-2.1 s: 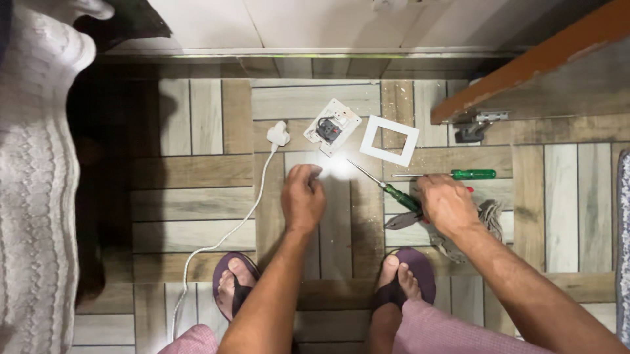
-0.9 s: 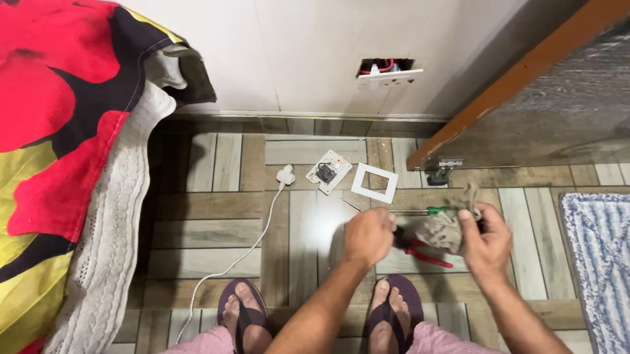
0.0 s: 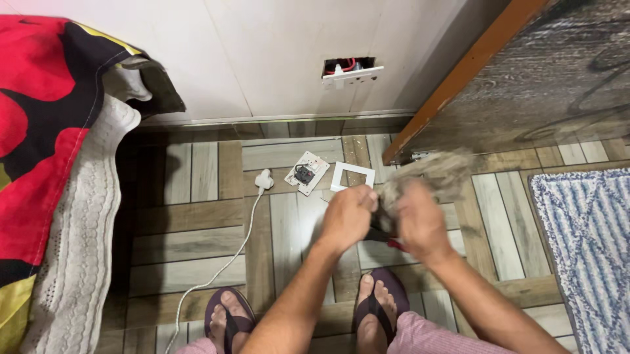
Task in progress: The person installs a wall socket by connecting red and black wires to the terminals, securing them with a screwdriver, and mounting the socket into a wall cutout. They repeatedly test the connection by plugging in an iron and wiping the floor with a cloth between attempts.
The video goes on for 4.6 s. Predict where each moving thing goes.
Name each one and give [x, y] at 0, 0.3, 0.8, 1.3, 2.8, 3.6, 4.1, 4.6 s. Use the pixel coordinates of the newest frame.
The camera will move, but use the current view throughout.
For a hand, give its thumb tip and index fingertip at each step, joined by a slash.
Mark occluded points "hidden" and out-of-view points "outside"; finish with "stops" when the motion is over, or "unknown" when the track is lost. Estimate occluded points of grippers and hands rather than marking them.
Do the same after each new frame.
grey-beige cloth rag: [423, 182] [392, 242] [399, 187] [379, 185] [403, 224] stops
left hand: [371, 199]/[369, 206] [372, 210]/[378, 205] [368, 191]/[369, 200] [368, 192]/[371, 195] [341, 172]/[346, 180] [318, 51]/[311, 50] outside outside
right hand: [413, 200]/[409, 188] [395, 197]/[386, 198] [396, 204]/[391, 195] [386, 200]/[389, 194] [405, 214]/[410, 211] unknown

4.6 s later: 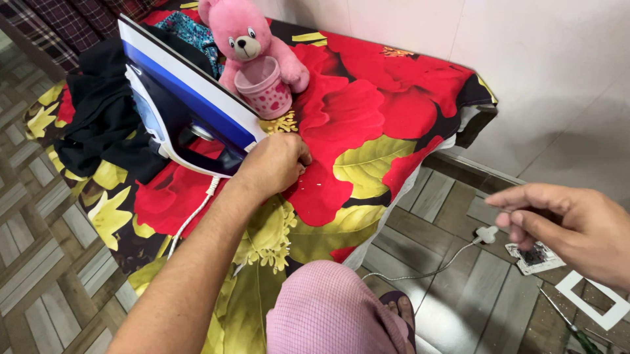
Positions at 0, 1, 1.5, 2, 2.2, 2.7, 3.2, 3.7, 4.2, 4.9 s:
long thin metal screw: hidden [368, 168] [378, 190] [489, 190] [623, 190] outside outside outside outside outside
left hand: [298, 168]/[306, 161] [347, 167]/[353, 165] [367, 183]/[368, 182] [477, 186]/[482, 185] [608, 174]/[607, 178] outside outside outside outside outside
right hand: [518, 214]/[498, 204] [404, 181]/[389, 172] [399, 188]/[386, 181] [507, 198]/[501, 180] outside outside outside outside outside outside

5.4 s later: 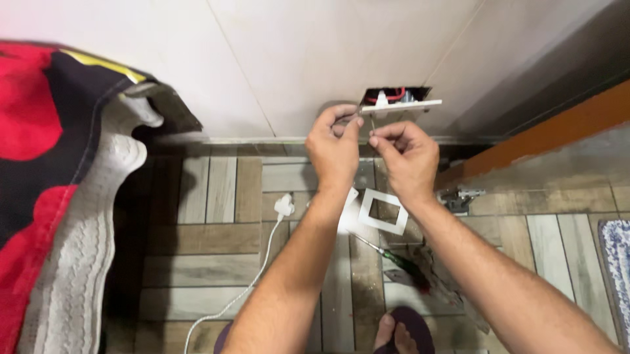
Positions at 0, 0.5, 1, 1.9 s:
left hand: [357, 120]/[354, 110] [358, 113]/[360, 102] [368, 117]/[364, 96] [366, 114]/[365, 95]

